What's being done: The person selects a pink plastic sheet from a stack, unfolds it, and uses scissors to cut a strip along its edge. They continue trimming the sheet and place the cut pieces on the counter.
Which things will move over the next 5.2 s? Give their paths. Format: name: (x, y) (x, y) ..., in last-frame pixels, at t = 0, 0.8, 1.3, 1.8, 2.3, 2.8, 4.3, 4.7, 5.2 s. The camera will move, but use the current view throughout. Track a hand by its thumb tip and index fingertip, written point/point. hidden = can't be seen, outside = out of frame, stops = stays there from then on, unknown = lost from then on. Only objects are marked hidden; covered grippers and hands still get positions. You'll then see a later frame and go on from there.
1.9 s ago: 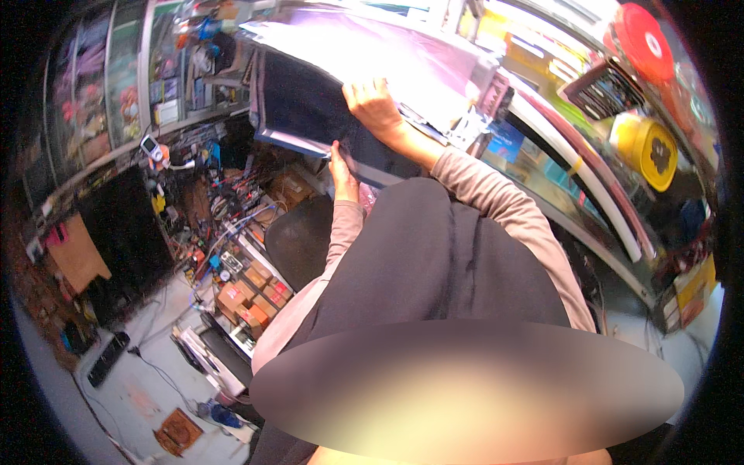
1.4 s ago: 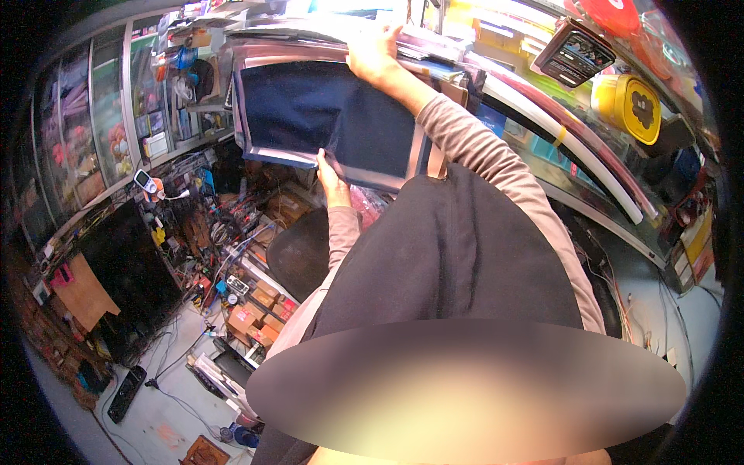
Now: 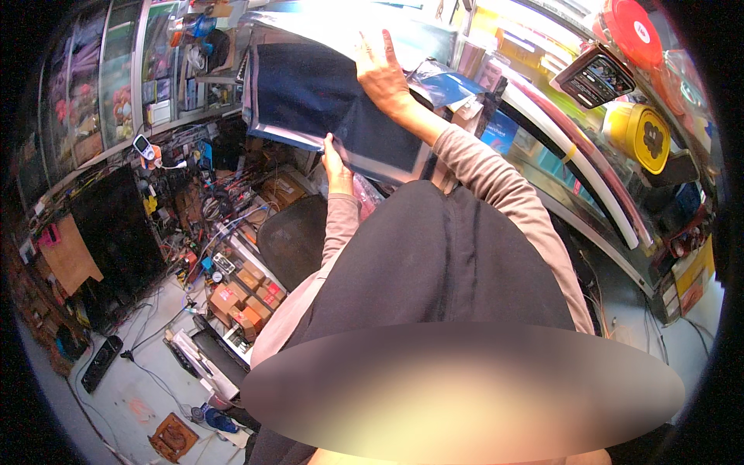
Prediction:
navy plastic sheets with clear border: (337, 107) (339, 106) (341, 105) (335, 108) (340, 103) (358, 106) (339, 136) (344, 122) (343, 99)
bunch of peach plastic sheets: hidden hidden hidden hidden (460, 168) (467, 147) (455, 171) (294, 139) (337, 134)
stack of pale lilac and blue sheets: (360, 35) (365, 30) (367, 23) (381, 39) (390, 18) hidden hidden hidden hidden
left hand: (326, 132)/(334, 133) (326, 132)/(330, 134) (326, 132)/(332, 135) (330, 132)/(338, 134) (333, 132)/(340, 133) (336, 132)/(339, 134) (343, 149)/(344, 142) (346, 135)/(335, 127) (372, 108)/(363, 104)
right hand: (368, 63)/(360, 40) (369, 55)/(368, 42) (371, 42)/(370, 29) (364, 64)/(352, 50) (375, 47)/(371, 38) (388, 21)/(392, 10) (372, 78)/(360, 71) (373, 48)/(374, 43) (403, 4)/outside

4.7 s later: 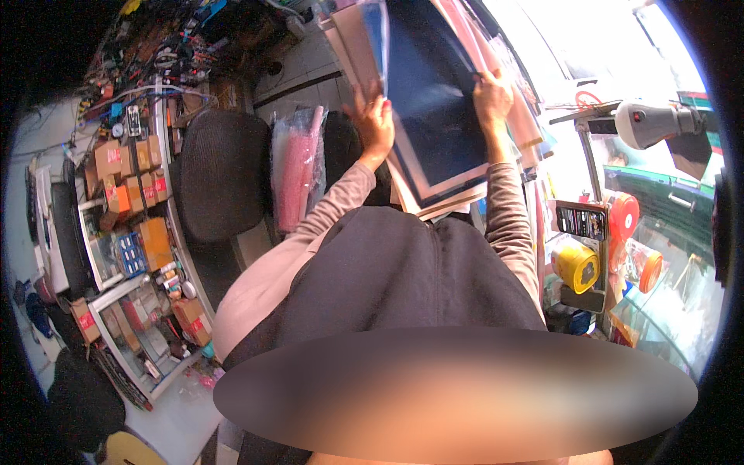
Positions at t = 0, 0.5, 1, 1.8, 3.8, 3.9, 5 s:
navy plastic sheets with clear border: (432, 99) (447, 87) (319, 127) (303, 146) (293, 153) stops
bunch of peach plastic sheets: (363, 64) (399, 97) (399, 97) (399, 97) (435, 86) (434, 84) (434, 105)
left hand: (388, 102)/(384, 89) (436, 107)/(425, 97) (289, 126)/(283, 116) (290, 171)/(281, 167) (383, 113)/(383, 103) (383, 113)/(383, 102) (374, 121)/(371, 122)
right hand: (478, 77)/(480, 75) (520, 77)/(520, 67) (396, 80)/(395, 67) (467, 93)/(474, 79) (430, 90)/(437, 91) (413, 96)/(419, 94) (409, 158)/(403, 149)

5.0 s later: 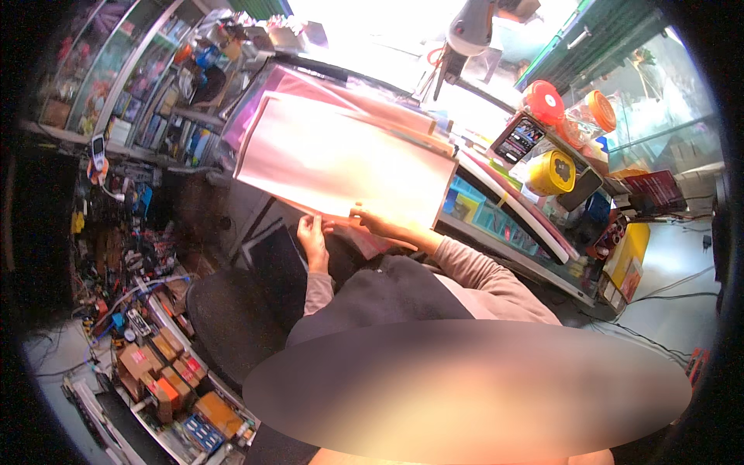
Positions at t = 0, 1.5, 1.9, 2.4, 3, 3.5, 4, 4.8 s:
bunch of peach plastic sheets: (346, 165) (333, 173) (328, 176) (321, 167) (342, 163) (321, 169) stops
left hand: (317, 211)/(316, 214) (324, 204)/(314, 209) (318, 205)/(301, 208) (227, 210)/(247, 168) (341, 190)/(306, 183) (338, 173)/(329, 160) (358, 168)/(351, 162) (345, 176)/(340, 170)
right hand: (360, 218)/(351, 215) (364, 133)/(368, 120) (355, 142)/(351, 137) (344, 210)/(321, 185) (371, 142)/(375, 112) (369, 117)/(376, 127) (378, 143)/(379, 160) (375, 156)/(371, 174)

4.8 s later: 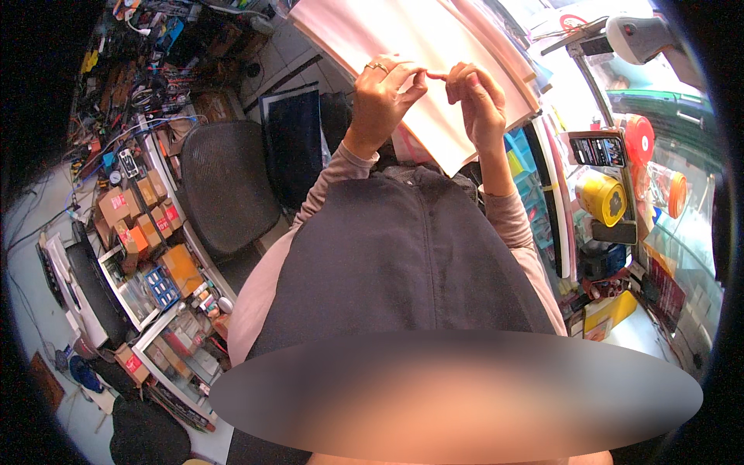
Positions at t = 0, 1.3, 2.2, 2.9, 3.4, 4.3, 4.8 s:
bunch of peach plastic sheets: (401, 49) (440, 48) (451, 65) (267, 140) (238, 149) (416, 63) (426, 66)
pink plastic sheet with clear border: hidden (380, 49) (380, 49) (426, 69) (446, 73) (544, 151) (599, 268)
left hand: (421, 75)/(420, 67) (423, 76)/(411, 54) (420, 63)/(423, 55) (243, 171)/(249, 161) (224, 187)/(230, 177) (362, 50)/(367, 47) (375, 54)/(361, 32)
right hand: (472, 75)/(456, 90) (481, 61)/(499, 49) (513, 53)/(513, 37) (447, 63)/(447, 54) (496, 41)/(496, 29) (575, 150)/(573, 144) (652, 166)/(652, 161)

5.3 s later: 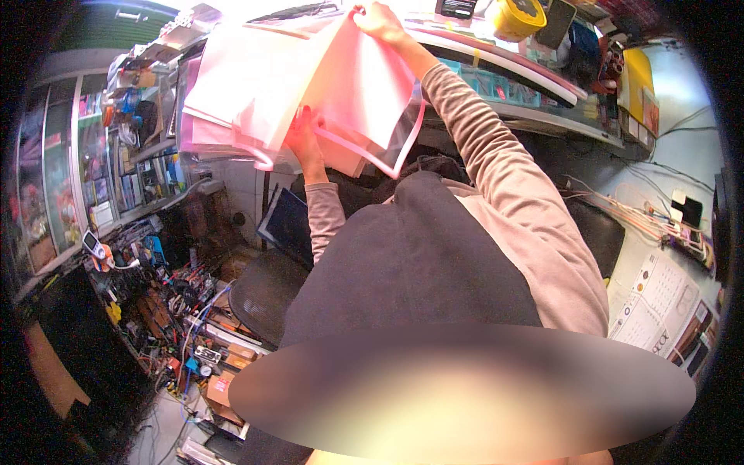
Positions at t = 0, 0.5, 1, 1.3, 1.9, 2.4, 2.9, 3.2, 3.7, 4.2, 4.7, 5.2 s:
bunch of peach plastic sheets: (250, 93) (290, 111) stops
pink plastic sheet with clear border: (343, 87) (344, 88) (344, 83) (360, 64) stops
long pink wrapping roll: (494, 49) (494, 49) (494, 49) (491, 53) (519, 44) (423, 68) (367, 117) (361, 121) (349, 103) (359, 102) (374, 102) (398, 94)
left hand: (306, 107)/(299, 104) (296, 83)/(265, 78) (300, 77)/(271, 70) (371, 74)/(340, 53) (368, 75)/(334, 55) (392, 79)/(379, 71) (337, 129)/(325, 118) (337, 131)/(316, 129) (331, 122)/(307, 114) (346, 114)/(317, 105) (364, 115)/(365, 104) (373, 98)/(361, 98)
right hand: (348, 15)/(347, 11) (370, 48)/(371, 44) (510, 60)/(510, 51) (509, 67)/(508, 60) (542, 67)/(536, 53) (453, 87)/(448, 74) (405, 134)/(408, 116) (392, 131)/(392, 119) (387, 108)/(382, 102) (396, 119)/(389, 95) (401, 118)/(394, 98) (398, 105)/(394, 88)

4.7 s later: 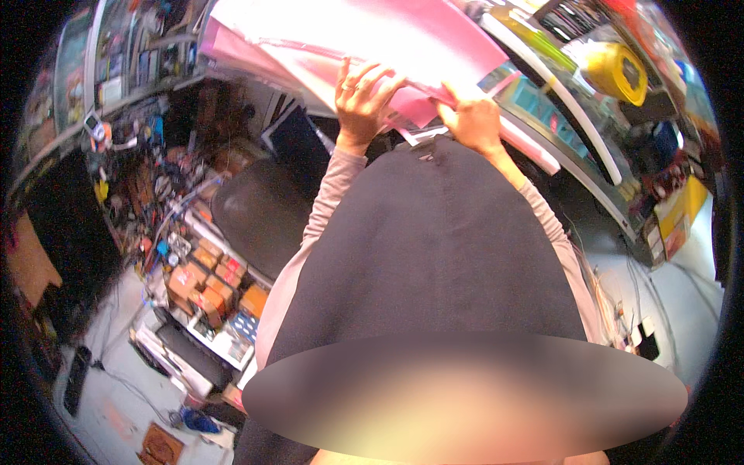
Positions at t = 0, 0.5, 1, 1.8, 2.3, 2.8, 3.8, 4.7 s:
long pink wrapping roll: (413, 86) (437, 79) (438, 78) (429, 70) (447, 72) (458, 72) stops
metal scissors: hidden hidden hidden (684, 176) (690, 213) (512, 80) (488, 74) (475, 67)
left hand: (398, 88)/(403, 79) (417, 71)/(404, 64) (418, 67)/(407, 59) (417, 73)/(412, 61) (418, 65)/(420, 58) (430, 57)/(424, 48) stops
right hand: (436, 106)/(440, 81) (441, 87)/(445, 68) (441, 83)/(444, 65) (681, 171)/(682, 180) (690, 242)/(688, 237) (538, 104)/(524, 110) (506, 88)/(504, 63) (498, 86)/(497, 59)

